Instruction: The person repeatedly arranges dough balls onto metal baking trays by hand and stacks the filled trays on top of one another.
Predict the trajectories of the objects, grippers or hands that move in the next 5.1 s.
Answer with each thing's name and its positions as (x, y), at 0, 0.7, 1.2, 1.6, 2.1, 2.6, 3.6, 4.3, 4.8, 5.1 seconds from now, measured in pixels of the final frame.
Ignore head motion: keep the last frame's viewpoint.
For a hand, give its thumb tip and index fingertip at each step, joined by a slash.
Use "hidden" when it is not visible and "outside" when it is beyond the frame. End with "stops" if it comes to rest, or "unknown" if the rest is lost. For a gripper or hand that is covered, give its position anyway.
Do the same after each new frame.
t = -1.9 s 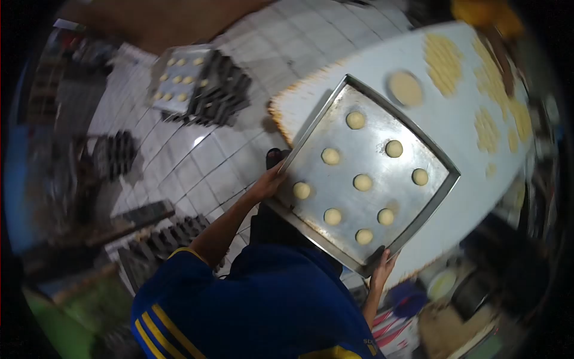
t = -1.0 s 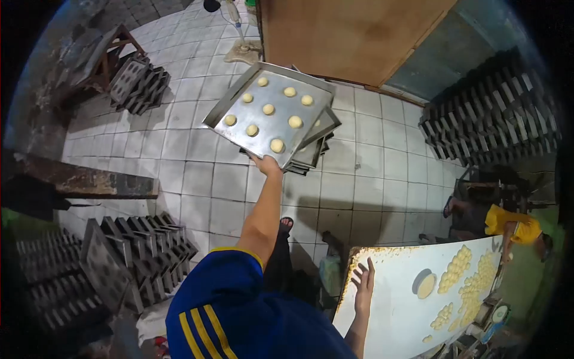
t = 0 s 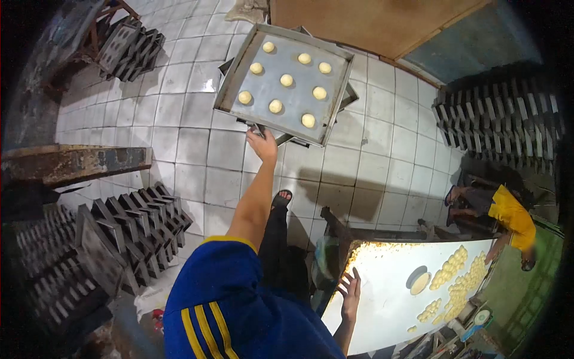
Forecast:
dark stained baking tray: (97, 253) (97, 253) (97, 253) (103, 257) (117, 215) (326, 325) (366, 319) (365, 314) stops
dough ball: hidden hidden hidden hidden hidden (416, 322) (416, 322) (418, 320) (420, 327) (393, 306)
dough ball: hidden hidden hidden hidden hidden (412, 323) (412, 323) (416, 321) (413, 329) (389, 310)
left hand: (265, 130)/(250, 123) (272, 152)/(272, 153) (153, 310)/(158, 306) (114, 292)/(120, 287) (116, 277)/(121, 273) (309, 317)/(320, 296) (399, 319)/(402, 321) (396, 294)/(395, 290) (398, 304)/(397, 302) (396, 316)/(405, 312)
right hand: (356, 278)/(354, 269) (354, 297)/(349, 287) (314, 305)/(313, 296) (255, 317)/(259, 306) (246, 332)/(250, 319) outside/(328, 358) (382, 345)/(384, 344) (420, 321)/(419, 326) (422, 330)/(422, 327) (395, 315)/(402, 312)

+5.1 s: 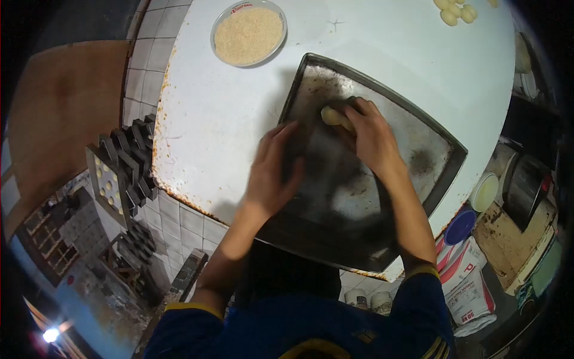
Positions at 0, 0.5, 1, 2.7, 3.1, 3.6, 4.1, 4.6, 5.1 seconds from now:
dough ball: (348, 125) (376, 142) (379, 137) stops
dough ball: hidden hidden hidden (464, 53) (360, 197) (346, 184) (353, 183) stops
left hand: (294, 157)/(293, 123) (338, 138)/(337, 103) (332, 130)/(347, 109) (431, 21)/(437, 8) (306, 185)/(319, 169) (316, 190)/(324, 158) (332, 161)/(347, 126) outside unknown
right hand: (344, 130)/(339, 104) (379, 143)/(382, 122) (374, 151)/(386, 126) (470, 74)/(468, 62) (360, 203)/(365, 188) (338, 202)/(349, 171) (379, 176)/(384, 148) outside unknown

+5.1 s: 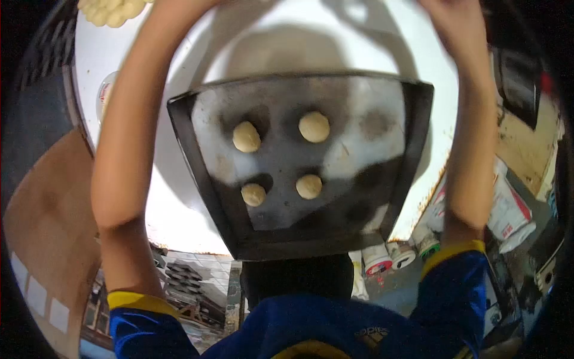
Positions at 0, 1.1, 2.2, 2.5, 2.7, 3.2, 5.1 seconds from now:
dough ball: hidden hidden hidden hidden (241, 229) (260, 238) hidden
dough ball: hidden hidden hidden outside (342, 241) (302, 232) hidden

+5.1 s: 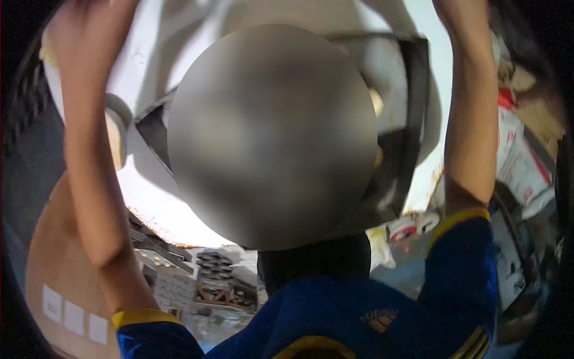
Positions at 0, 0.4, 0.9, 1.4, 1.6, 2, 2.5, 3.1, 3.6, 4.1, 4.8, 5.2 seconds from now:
dark stained baking tray: (303, 157) (303, 157) (303, 157) (299, 155) (297, 145) (265, 244) (171, 270) (162, 266) (156, 265) stops
shiny metal baking tray: hidden hidden hidden hidden hidden hidden (309, 296) (309, 296) (309, 296) (304, 305) (207, 284) (259, 252)
left hand: (213, 2)/outside (364, 218)/(381, 200) (375, 226)/(394, 204) (265, 261)/(231, 267) (245, 239)/(223, 230) (233, 298)/(222, 288) (210, 303)/(204, 299) (189, 284)/(194, 284) (298, 308)/(298, 305) (296, 304)/(298, 300) (236, 310)/(233, 308) (213, 287)/(202, 273)

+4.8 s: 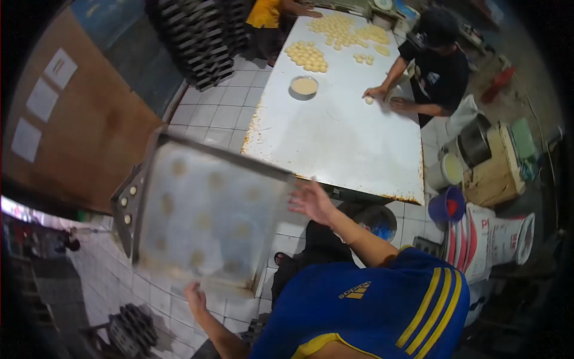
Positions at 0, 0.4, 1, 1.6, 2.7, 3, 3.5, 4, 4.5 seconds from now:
shiny metal baking tray: (211, 215) (330, 152) (356, 150) stops
dough ball: hidden (367, 98) (367, 98) (369, 88) (342, 111) (334, 118) stops
dough ball: hidden (387, 116) (387, 116) (389, 105) (361, 122) stops
dough ball: hidden hidden hidden hidden (368, 90) (357, 103) (333, 130) stops
dough ball: hidden hidden hidden hidden (383, 107) (385, 105) (361, 143) stops
left hand: (198, 283)/(195, 279) (285, 149)/(284, 142) (365, 90)/(362, 80) (371, 88)/(374, 86) (369, 91)/(371, 86) (367, 90)/(368, 88) (338, 131)/(342, 124) (348, 126)/(351, 114) (368, 86)/(365, 75)
right hand: (309, 183)/(292, 190) (384, 192)/(385, 191) (404, 117)/(406, 116) (385, 100)/(385, 98) (381, 105)/(383, 99) (382, 102)/(383, 100) (363, 141)/(360, 133) (366, 127)/(363, 121) (383, 96)/(385, 94)

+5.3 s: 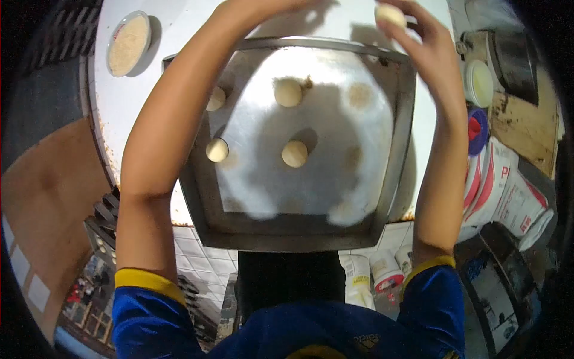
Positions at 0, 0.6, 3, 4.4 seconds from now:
dough ball: (334, 41) (357, 103) (362, 99) (362, 99)
dough ball: (390, 17) (358, 162) (342, 171) (350, 207)
dough ball: hidden hidden (373, 78) (275, 261)
left hand: (360, 14)/outside (355, 108)/(388, 96) (238, 94)/(252, 52) (190, 236)/(188, 222)
right hand: (390, 54)/(389, 33) (334, 169)/(357, 137) (371, 110)/(370, 84) (355, 215)/(356, 184)

